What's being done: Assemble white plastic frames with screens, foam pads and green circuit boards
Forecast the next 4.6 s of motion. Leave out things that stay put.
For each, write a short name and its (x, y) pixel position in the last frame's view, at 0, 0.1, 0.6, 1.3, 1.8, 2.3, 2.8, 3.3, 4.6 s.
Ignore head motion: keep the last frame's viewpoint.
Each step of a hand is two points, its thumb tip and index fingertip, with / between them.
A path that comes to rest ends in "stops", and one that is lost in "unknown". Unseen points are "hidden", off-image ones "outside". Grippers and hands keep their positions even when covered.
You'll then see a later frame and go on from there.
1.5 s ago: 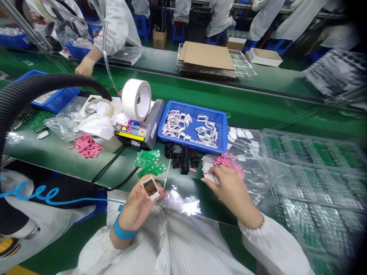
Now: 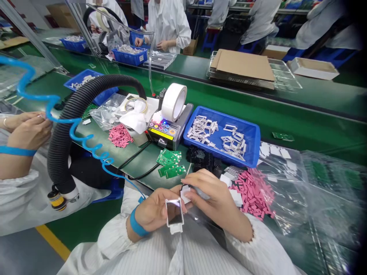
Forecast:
white plastic frame: (175, 215) (177, 214) (160, 189) (169, 216) (177, 214) (186, 218) (192, 213) (191, 210) (165, 195)
small dark glass screen: (174, 212) (176, 211) (160, 188) (169, 214) (177, 211) hidden hidden hidden hidden
white rectangular pad: (186, 195) (185, 191) (168, 174) (194, 204) (184, 219) (186, 219) (192, 214) (191, 211) (164, 196)
pink foam strip: hidden hidden hidden hidden hidden hidden hidden (204, 203) (172, 192)
left hand: (168, 211)/(186, 211) (168, 211)/(186, 209) (153, 189)/(167, 186) (161, 205)/(184, 214) (175, 200)/(188, 213) (180, 209)/(194, 208) (186, 206)/(203, 206) (186, 204)/(201, 203) (165, 201)/(174, 182)
right hand: (185, 192)/(180, 184) (186, 188)/(181, 182) (190, 190)/(189, 195) (203, 211)/(184, 195) (191, 233)/(186, 225) (210, 245)/(193, 218) (247, 184)/(247, 187) (214, 201)/(213, 205) (167, 208)/(167, 187)

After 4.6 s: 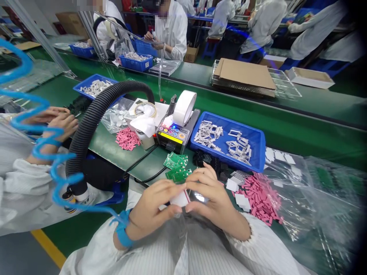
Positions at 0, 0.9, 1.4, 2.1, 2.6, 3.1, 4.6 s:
white plastic frame: (180, 199) (90, 204) (115, 195) (178, 188) (178, 187) (173, 189) hidden
small dark glass screen: hidden hidden (114, 195) (179, 187) (178, 187) (173, 187) hidden
left hand: (179, 204)/(187, 185) (84, 208)/(86, 194) (110, 197)/(114, 186) (176, 187)/(182, 179) (174, 186)/(178, 178) (170, 184)/(175, 181) (171, 182)/(180, 187)
right hand: (185, 211)/(180, 191) (174, 148)/(176, 153) (171, 147)/(172, 155) (183, 185)/(185, 193) (183, 180)/(184, 186) (169, 214)/(168, 179) (191, 193)/(186, 191)

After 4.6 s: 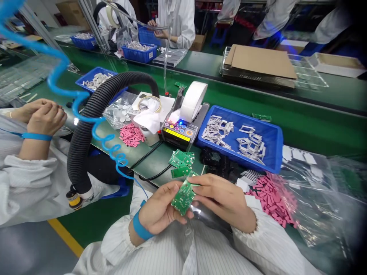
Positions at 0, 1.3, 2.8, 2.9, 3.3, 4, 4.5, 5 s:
green circuit board: (183, 198) (194, 208) hidden hidden hidden hidden hidden hidden
left hand: (178, 183)/(187, 189) (188, 196)/(195, 199) (144, 172)/(146, 171) (144, 170)/(145, 169) (139, 169)/(139, 168) (144, 169)/(143, 169) (145, 169)/(145, 169) (169, 152)/(170, 152)
right hand: (200, 197)/(195, 194) (211, 204)/(201, 203) unknown

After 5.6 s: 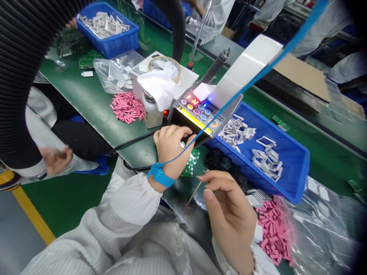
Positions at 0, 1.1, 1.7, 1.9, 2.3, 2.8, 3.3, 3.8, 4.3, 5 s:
left hand: (193, 135)/(192, 137) (156, 156)/(159, 160) (165, 157)/(167, 162) (160, 152)/(162, 158) (166, 156)/(168, 158) (160, 150)/(165, 149) (169, 138)/(175, 133) (192, 134)/(190, 131) (189, 132)/(191, 135) (191, 136)/(192, 140)
right hand: (204, 189)/(205, 191) (192, 177)/(190, 179) (182, 173)/(179, 177) (180, 167)/(178, 171) (177, 165)/(175, 168) (184, 161)/(189, 161) (182, 154)/(187, 153) (198, 171)/(199, 170) (209, 174)/(209, 175) (204, 144)/(207, 121)

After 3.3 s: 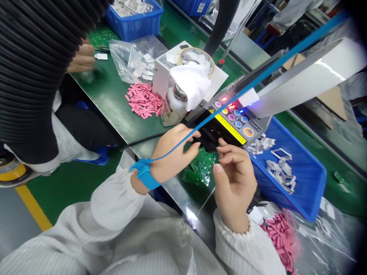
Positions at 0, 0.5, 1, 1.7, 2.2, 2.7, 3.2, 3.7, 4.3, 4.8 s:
left hand: (195, 142)/(201, 137) (219, 141)/(217, 137) (216, 138)/(218, 142) (217, 142)/(219, 147) (205, 151)/(207, 157) (218, 138)/(214, 151) (189, 152)/(178, 160) (187, 149)/(175, 155) (177, 151)/(173, 143) (220, 131)/(211, 134)
right hand: (212, 163)/(219, 163) (229, 185)/(232, 185) (246, 191)/(250, 193) (234, 154)/(245, 131) (235, 156)/(246, 131) (237, 156)/(248, 131) (233, 157)/(248, 131) stops

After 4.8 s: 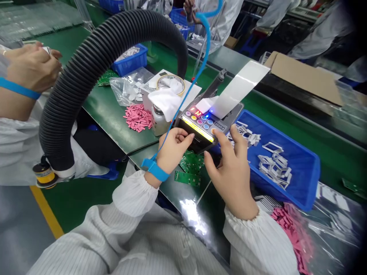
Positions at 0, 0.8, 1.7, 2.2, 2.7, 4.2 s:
left hand: (194, 134)/(189, 137) (178, 160)/(176, 164) (168, 163)/(172, 159) (170, 160)/(174, 154) (175, 173)/(179, 166) (221, 212)/(218, 199)
right hand: (208, 152)/(214, 130) (205, 153)/(212, 130) (208, 153)/(214, 129) (246, 196)/(240, 174) (286, 223)/(272, 206) (223, 209)/(222, 210)

